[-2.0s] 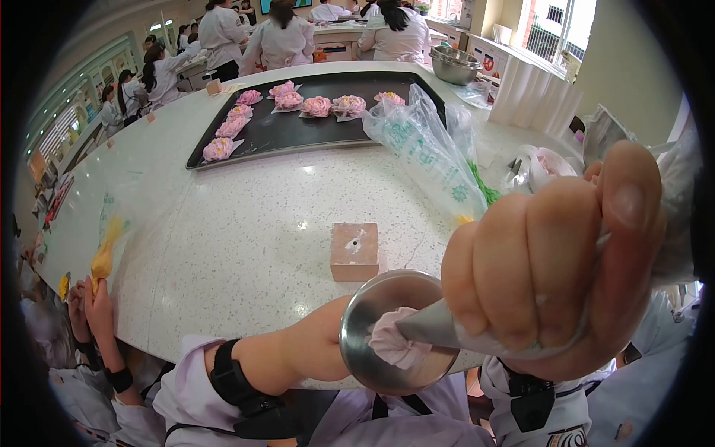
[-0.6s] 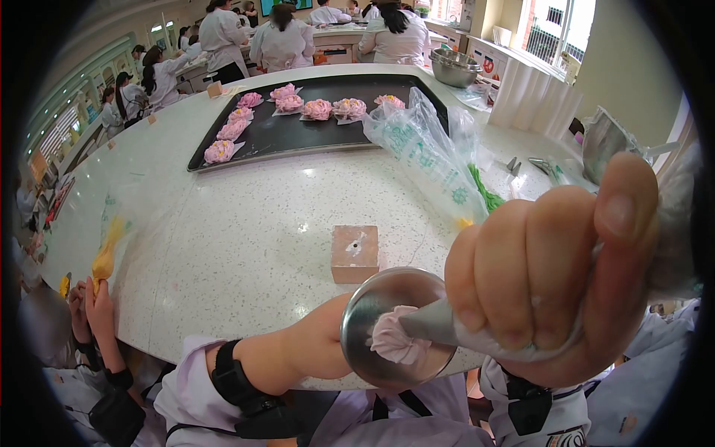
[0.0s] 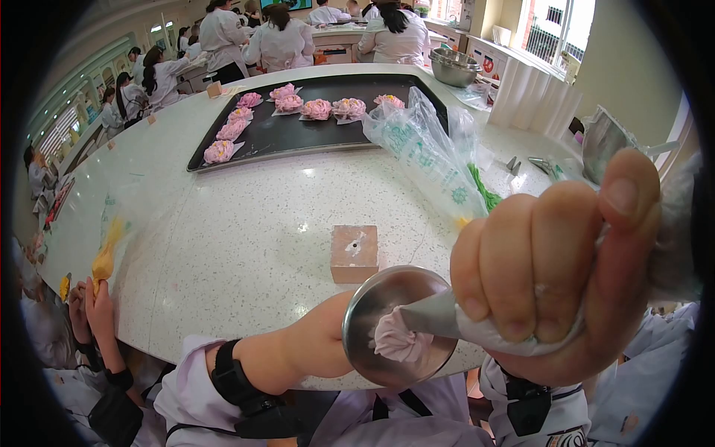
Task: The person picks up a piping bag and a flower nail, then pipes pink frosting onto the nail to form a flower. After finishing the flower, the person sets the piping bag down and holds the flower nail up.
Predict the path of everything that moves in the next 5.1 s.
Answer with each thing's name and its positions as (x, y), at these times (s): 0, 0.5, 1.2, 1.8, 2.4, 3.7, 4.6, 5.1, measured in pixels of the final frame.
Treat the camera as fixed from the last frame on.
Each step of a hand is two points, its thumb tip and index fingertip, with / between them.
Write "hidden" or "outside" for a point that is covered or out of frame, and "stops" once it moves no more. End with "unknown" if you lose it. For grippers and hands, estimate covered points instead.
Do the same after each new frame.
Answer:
metal flower nail with pink frosting flower: (402, 326) (399, 324) (383, 290) (394, 321) (411, 390) outside outside outside
piping bag of pink frosting with metal tip: (547, 302) (545, 308) (661, 205) (652, 181) hidden outside outside outside
left hand: (392, 352)/(416, 313) (389, 350)/(410, 313) (379, 305)/(394, 269) (388, 349)/(404, 285) (408, 415)/(423, 374) outside outside outside

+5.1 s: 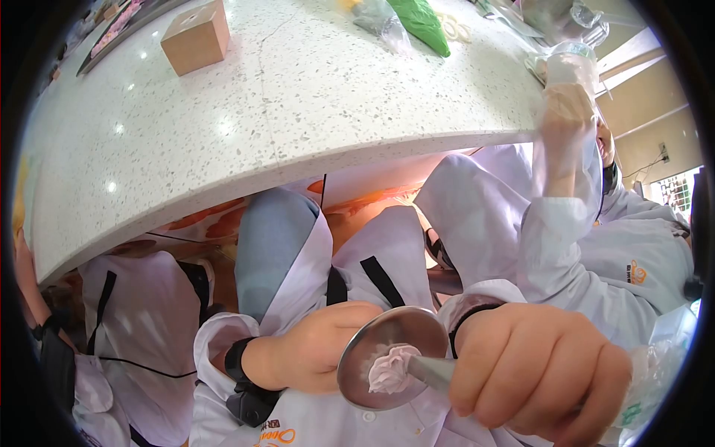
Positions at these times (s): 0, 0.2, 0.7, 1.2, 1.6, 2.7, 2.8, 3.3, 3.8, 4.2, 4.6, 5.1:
metal flower nail with pink frosting flower: (393, 358) (394, 357) (390, 353) (391, 356) (388, 352) (379, 341) (380, 340) (383, 347) (384, 347) (387, 351) (394, 353) (394, 352)
piping bag of pink frosting with metal tip: (553, 382) (553, 379) (553, 373) (555, 372) (556, 373) (568, 334) (574, 330) (560, 337) (551, 349) (557, 357) (562, 359) (566, 361)
left hand: (379, 380)/(399, 352) (380, 377)/(400, 351) (378, 373)/(394, 344) (376, 376)/(389, 348) (375, 376)/(391, 343) (372, 361)/(388, 323) (374, 360)/(391, 321) (371, 353)/(381, 332) (371, 354)/(385, 335) (370, 358)/(386, 343) (376, 362)/(394, 344) (375, 362)/(390, 346)
right hand: (582, 441)/(558, 436) (578, 445)/(560, 437) (597, 443)/(565, 440) (583, 431)/(571, 414) (600, 438)/(580, 438) (626, 394)/(612, 343) (621, 391)/(612, 343) (603, 408)/(592, 382) (572, 423)/(575, 404) (626, 385)/(628, 373) (584, 425)/(584, 422) (627, 407)/(625, 388)

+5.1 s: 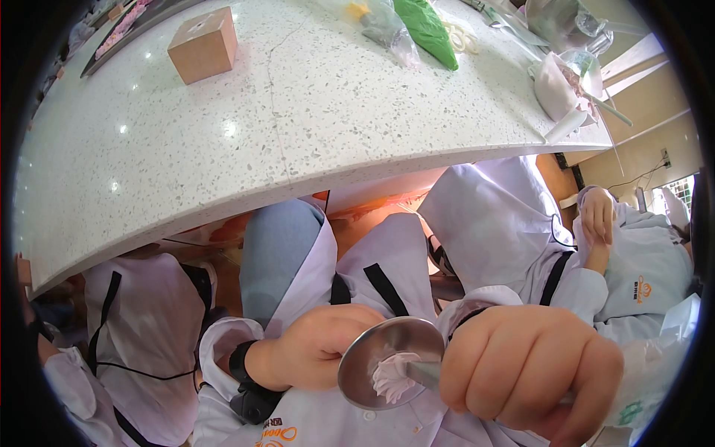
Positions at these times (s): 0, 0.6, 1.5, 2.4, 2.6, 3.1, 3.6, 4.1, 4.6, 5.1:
metal flower nail with pink frosting flower: (392, 363) (395, 366) (369, 337) (306, 281) (279, 259) (345, 328) (364, 340) (373, 339) (372, 344) (374, 347)
piping bag of pink frosting with metal tip: (547, 382) (551, 375) (563, 351) (561, 275) (532, 256) (548, 328) (557, 343) (547, 341) (532, 356) (535, 359)
left hand: (374, 371)/(388, 357) (377, 373)/(394, 357) (363, 363)/(374, 303) (298, 289)/(314, 251) (264, 259)/(279, 233) (336, 343)/(359, 299) (364, 358)/(376, 309) (367, 356)/(376, 323) (364, 358)/(376, 328) (364, 358)/(377, 332)
right hand: (602, 429)/(601, 412) (595, 411)/(569, 413) (611, 369)/(638, 317) (584, 295)/(603, 225) (561, 255)/(557, 178) (603, 309)/(605, 285) (603, 349)/(570, 359) (613, 372)/(563, 365) (588, 405)/(529, 398) (602, 395)/(541, 397)

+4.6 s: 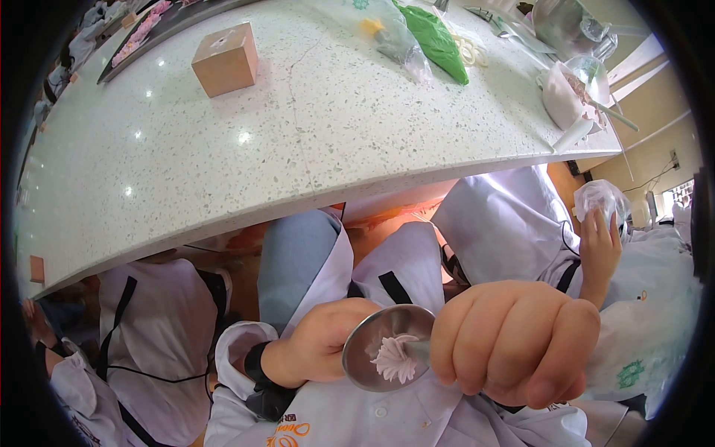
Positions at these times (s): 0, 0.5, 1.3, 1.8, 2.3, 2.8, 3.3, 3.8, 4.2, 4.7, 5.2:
metal flower nail with pink frosting flower: (391, 348) (393, 350) (393, 350) (393, 350) (388, 343) (363, 327) (267, 288) (105, 315) (124, 303) (151, 270) (152, 276)
piping bag of pink frosting with metal tip: (536, 351) (539, 354) (540, 360) (539, 354) (539, 363) (553, 339) (591, 243) (570, 256) (600, 250) (585, 259) (569, 267)
left hand: (384, 361)/(395, 333) (383, 361)/(396, 337) (381, 359)/(395, 338) (377, 354)/(390, 337) (379, 354)/(390, 333) (359, 360)/(375, 300) (236, 272)/(258, 249) (105, 319)/(90, 301) (113, 304)/(106, 283) (149, 277)/(132, 253) (149, 285)/(135, 254)
right hand: (585, 394)/(534, 389) (598, 386)/(544, 388) (572, 405)/(538, 400) (605, 369)/(539, 376) (590, 401)/(533, 401) (607, 355)/(575, 359) (565, 298)/(501, 176) (467, 304)/(429, 221) (543, 272)/(505, 165) (542, 252)/(521, 220) (518, 219)/(514, 235)

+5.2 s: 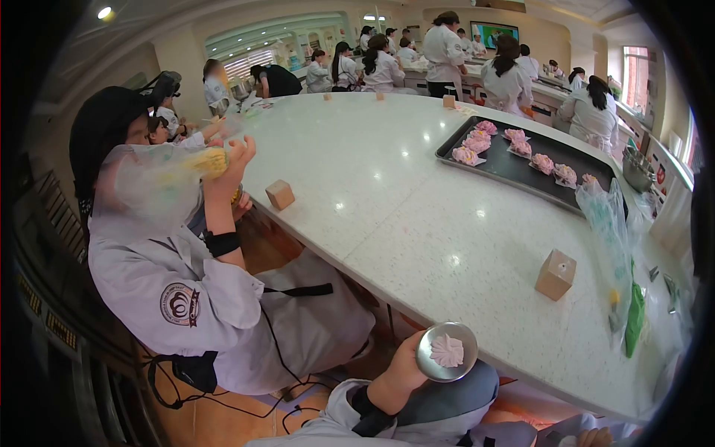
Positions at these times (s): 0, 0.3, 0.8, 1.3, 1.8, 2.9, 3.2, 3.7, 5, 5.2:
metal flower nail with pink frosting flower: (447, 352) (444, 363) (478, 394) (490, 389) (504, 420) outside outside outside stops
piping bag of pink frosting with metal tip: hidden hidden outside outside outside (606, 440) stops
left hand: (439, 354)/(445, 331) (426, 353)/(448, 347) (476, 399)/(489, 381) (490, 396)/(503, 375) (493, 402)/(511, 405) outside/(526, 436) outside/(526, 441) stops

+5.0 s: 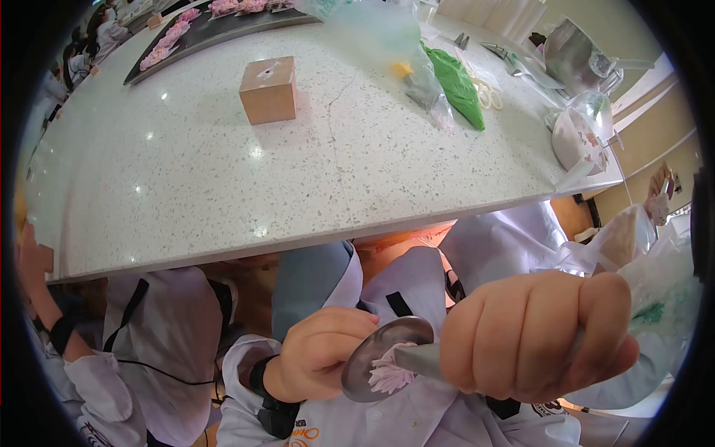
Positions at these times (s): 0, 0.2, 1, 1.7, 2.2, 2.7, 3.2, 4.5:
metal flower nail with pink frosting flower: (388, 359) (380, 354) (361, 341) (361, 348) (378, 358) (384, 368) stops
piping bag of pink frosting with metal tip: (553, 341) (553, 341) (582, 351) (551, 343) (538, 348) (502, 350) (499, 349) (510, 362)
right hand: (641, 341)/(578, 365) (640, 340)/(577, 364) (644, 365)/(652, 300) (599, 352)/(596, 355) (605, 384)/(548, 385) (560, 405)/(495, 417) (564, 390)/(496, 412) (580, 408)/(509, 421)

